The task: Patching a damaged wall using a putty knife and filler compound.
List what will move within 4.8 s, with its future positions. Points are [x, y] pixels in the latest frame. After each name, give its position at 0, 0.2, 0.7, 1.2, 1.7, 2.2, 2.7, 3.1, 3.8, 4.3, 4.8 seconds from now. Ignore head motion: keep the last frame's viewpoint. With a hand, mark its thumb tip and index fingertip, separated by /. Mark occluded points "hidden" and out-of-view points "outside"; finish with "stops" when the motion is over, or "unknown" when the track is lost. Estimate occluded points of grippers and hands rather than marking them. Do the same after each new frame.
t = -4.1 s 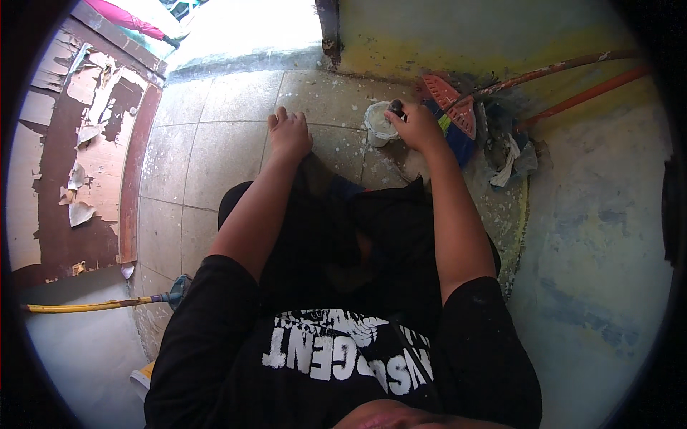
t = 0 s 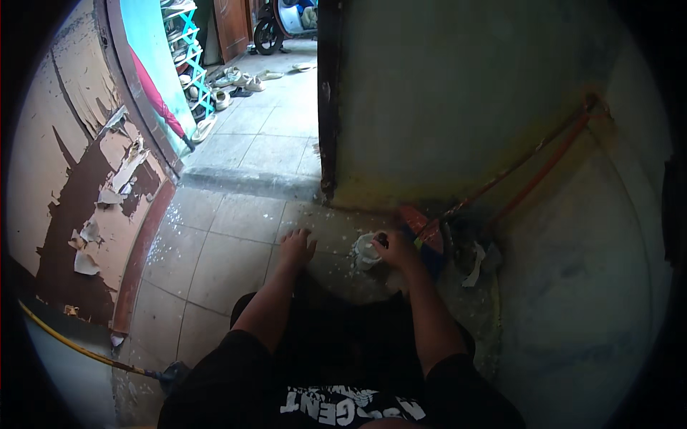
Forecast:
paint-covered brush with dark handle: [376, 243] [380, 237] [378, 234] [380, 233] [398, 225] [404, 230] [403, 228] [403, 229] [418, 207] [416, 182] [364, 203]
right hand: [373, 239]/[378, 232] [376, 232]/[381, 231] [376, 228]/[385, 233] [382, 226]/[387, 227] [418, 207]/[417, 211] [429, 209]/[428, 215] [428, 208]/[428, 216] [427, 208]/[426, 215] [450, 206]/[440, 209] [426, 208]/[422, 198] [368, 214]/[367, 209]

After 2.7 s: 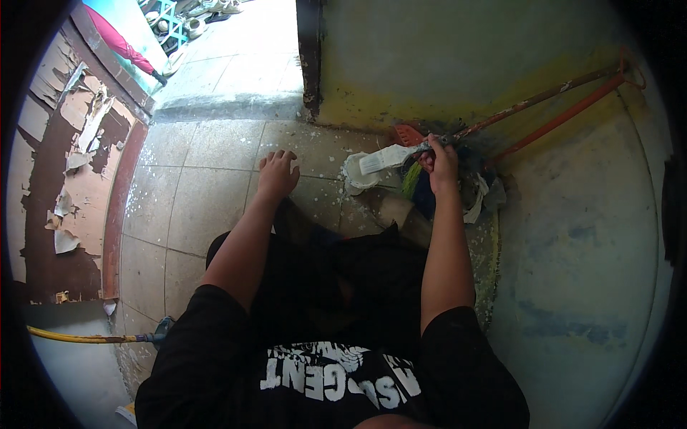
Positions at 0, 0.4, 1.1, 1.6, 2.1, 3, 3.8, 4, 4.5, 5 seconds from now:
paint-covered brush with dark handle: [401, 153] [402, 155] [420, 131] [421, 102] [356, 122] outside [359, 37] [355, 55] [343, 115] [363, 52]
left hand: [296, 166]/[294, 156] [297, 166]/[295, 155] [298, 167]/[296, 156] [299, 167]/[295, 156] [305, 163]/[299, 151] [312, 159]/[303, 147] stops
right hand: [432, 134]/[432, 143] [431, 134]/[429, 141] [457, 135]/[446, 136] [432, 133]/[426, 121] [361, 135]/[361, 129] outside [359, 62]/[352, 59] [357, 79]/[349, 77] [344, 124]/[339, 125] [367, 60]/[360, 64]

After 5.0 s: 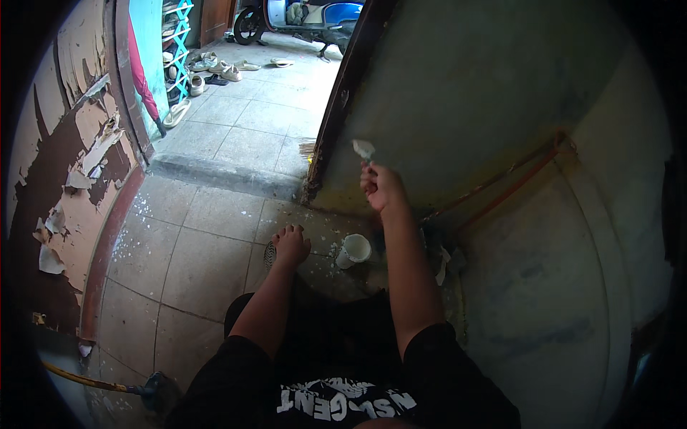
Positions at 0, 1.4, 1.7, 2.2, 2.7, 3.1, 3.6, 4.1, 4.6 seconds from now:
paint-covered brush with dark handle: [367, 154] [362, 176] [389, 106] [421, 67] [349, 186] [401, 94] [425, 49] [373, 181] [393, 208]
right hand: [370, 161]/[365, 164] [368, 184]/[371, 182] [399, 114]/[402, 116] [418, 95]/[420, 91] [356, 195]/[359, 193] [412, 102]/[414, 105] [431, 74]/[432, 72] [385, 187]/[387, 186] [396, 214]/[391, 213]

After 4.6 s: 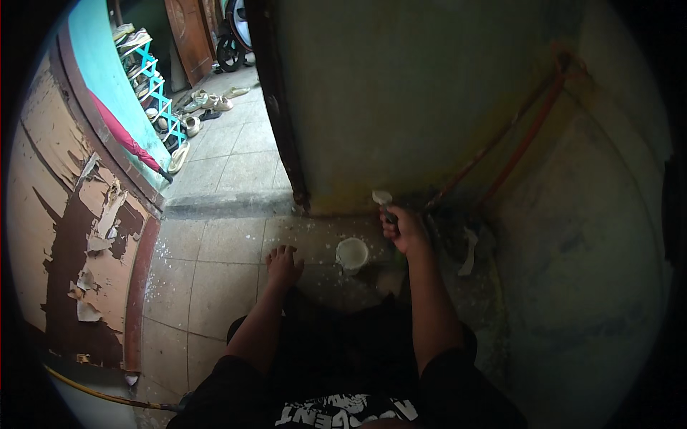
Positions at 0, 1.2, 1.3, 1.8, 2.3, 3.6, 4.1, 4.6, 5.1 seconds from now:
paint-covered brush with dark handle: [384, 202] [371, 186] [370, 194] [374, 221] [375, 176] [358, 235] [356, 244] [354, 245] [360, 243]
right hand: [389, 207]/[384, 207] [374, 208]/[370, 209] [375, 213]/[372, 214] [380, 222]/[378, 227] [385, 188]/[375, 191] [358, 221]/[369, 222] [352, 239]/[361, 236] [350, 241]/[361, 239] [356, 236]/[366, 232]

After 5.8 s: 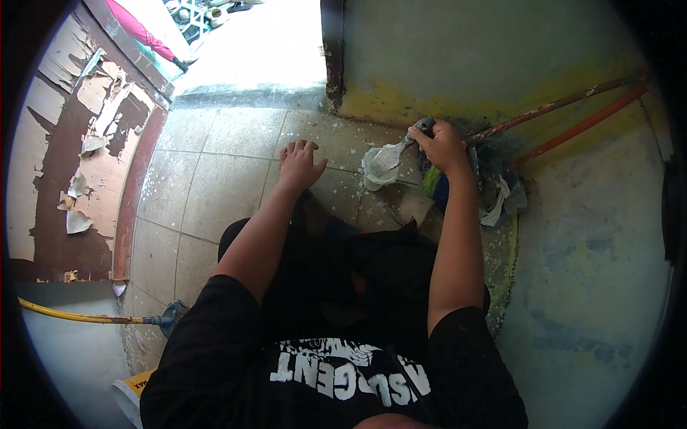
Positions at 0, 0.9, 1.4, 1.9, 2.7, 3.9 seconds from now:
paint-covered brush with dark handle: [398, 148] [411, 103] [400, 110] [420, 78] [404, 38] [382, 33]
left hand: [323, 158]/[313, 144] [323, 158]/[314, 143] [325, 159]/[315, 145] [325, 156]/[314, 142] [338, 149]/[326, 136] [334, 149]/[322, 136]
right hand: [411, 127]/[417, 133] [433, 124]/[429, 122] [407, 117]/[401, 115] [430, 113]/[423, 101] [424, 62]/[416, 60] [394, 61]/[387, 58]

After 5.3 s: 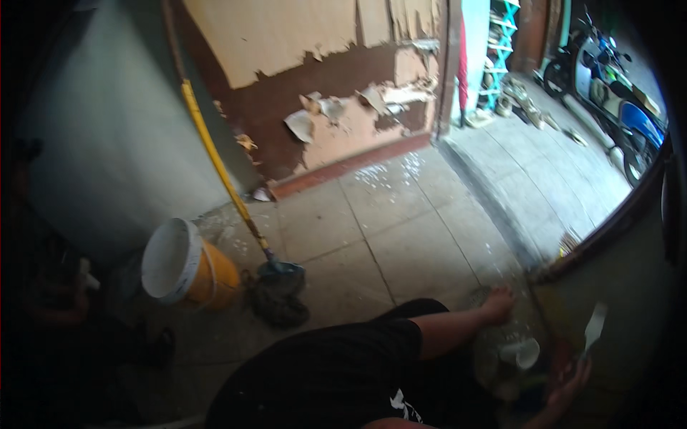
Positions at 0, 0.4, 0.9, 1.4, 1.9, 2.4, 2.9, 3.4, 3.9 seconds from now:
paint-covered brush with dark handle: [591, 336] [573, 320] [548, 340] [522, 332] [523, 332] [535, 336] [536, 335] [541, 339] [544, 342]
left hand: [508, 309]/[511, 299] [485, 288]/[489, 276] [488, 299]/[491, 286] [488, 299]/[492, 286] [488, 299]/[493, 287] [488, 298]/[493, 287] [487, 295]/[492, 287] [483, 290]/[492, 288] [484, 289]/[492, 288]
right hand: [579, 362]/[583, 353] [575, 339]/[575, 334] [565, 334]/[562, 337] [524, 329]/[526, 331] [526, 327]/[527, 331] [553, 329]/[548, 336] [556, 330]/[551, 333] [564, 337]/[557, 339] [569, 346]/[562, 349]

